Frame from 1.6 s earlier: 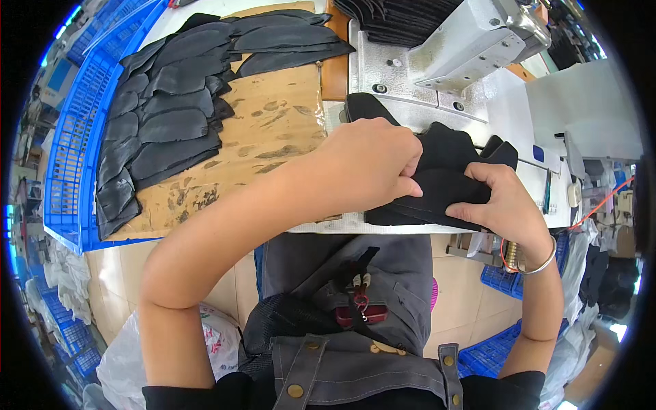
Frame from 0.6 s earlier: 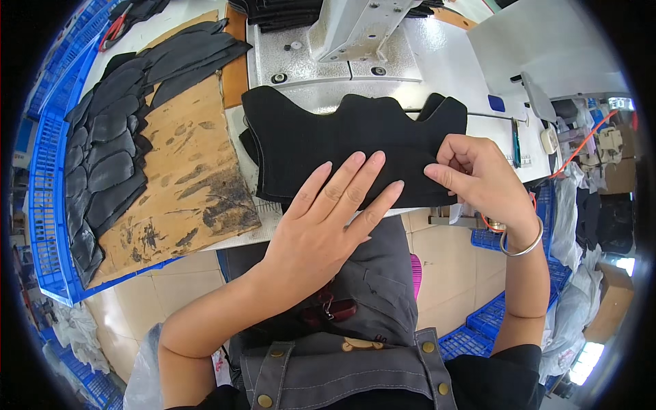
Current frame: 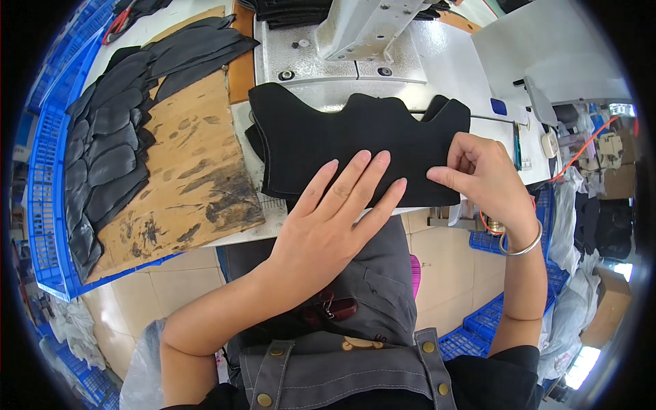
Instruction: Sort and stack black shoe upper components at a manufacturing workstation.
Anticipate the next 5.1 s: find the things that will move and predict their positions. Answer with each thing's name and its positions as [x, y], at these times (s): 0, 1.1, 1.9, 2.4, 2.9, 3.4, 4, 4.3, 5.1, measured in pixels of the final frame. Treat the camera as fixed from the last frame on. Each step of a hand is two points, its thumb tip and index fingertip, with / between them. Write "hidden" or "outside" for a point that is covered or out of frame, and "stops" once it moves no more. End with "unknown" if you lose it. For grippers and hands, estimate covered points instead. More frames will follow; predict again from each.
black fabric shoe upper: [359, 141] outside outside stops
small black oval reinforcement patch: [200, 50] [200, 50] [215, 46] [196, 42] [211, 43] hidden [383, 154] [384, 189] [380, 148]
right hand: [432, 173]/[455, 173] [423, 172]/[434, 121] [416, 173]/[409, 137] [423, 173]/[417, 141] [237, 93]/[218, 76] [241, 83]/[230, 70] [403, 172]/[401, 164] [402, 221]/[406, 215] [390, 162]/[411, 158]

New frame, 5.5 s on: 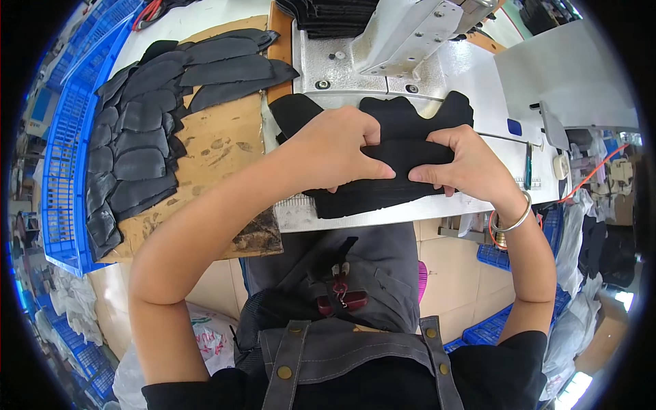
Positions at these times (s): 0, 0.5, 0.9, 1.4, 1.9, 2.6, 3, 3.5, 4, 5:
small black oval reinforcement patch: [402, 160] [398, 160] [391, 159] [391, 162] [419, 169] [408, 169] [408, 169] hidden hidden hidden
black fabric shoe upper: [395, 128] [395, 128] [395, 128] [395, 128] [395, 128] [395, 128] [395, 128] [395, 128] [395, 128] [347, 90]
left hand: [392, 177]/[356, 157] [381, 164]/[353, 142] [365, 171]/[340, 156] [364, 183]/[348, 162] [391, 236]/[407, 174] [389, 232]/[405, 174] [368, 220]/[363, 157] [400, 182]/[396, 127] [386, 191]/[383, 130] [243, 112]/[267, 54]
right hand: [410, 176]/[426, 167] [408, 180]/[432, 166] [408, 179]/[440, 170] [413, 179]/[432, 151] [438, 155]/[454, 161] [426, 173]/[429, 145] [443, 182]/[448, 138] [459, 164]/[454, 135] [435, 175]/[428, 138] [442, 174]/[447, 139]

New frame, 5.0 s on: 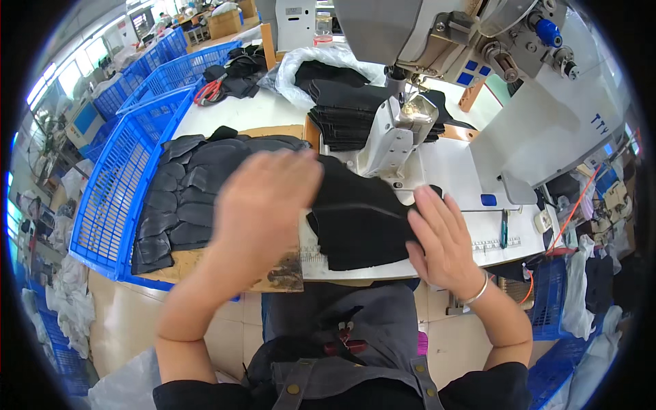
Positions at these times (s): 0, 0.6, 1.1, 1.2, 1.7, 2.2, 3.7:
black fabric shoe upper: [348, 188] [336, 58] [366, 93] [368, 93] [363, 94] [349, 108] [352, 93]
small black oval reinforcement patch: [272, 145] [272, 145] hidden hidden hidden hidden [289, 142]
left hand: [296, 194]/[311, 166] [297, 21]/[299, 17] [364, 88]/[373, 80] [370, 90]/[378, 81] [351, 122]/[369, 73] [358, 132]/[375, 87] [283, 145]/[279, 140]
right hand: [416, 239]/[411, 213] [415, 247]/[409, 224] [415, 248]/[408, 226] [415, 248]/[408, 226] [415, 250]/[408, 230] [418, 248]/[410, 229] [325, 184]/[309, 159]

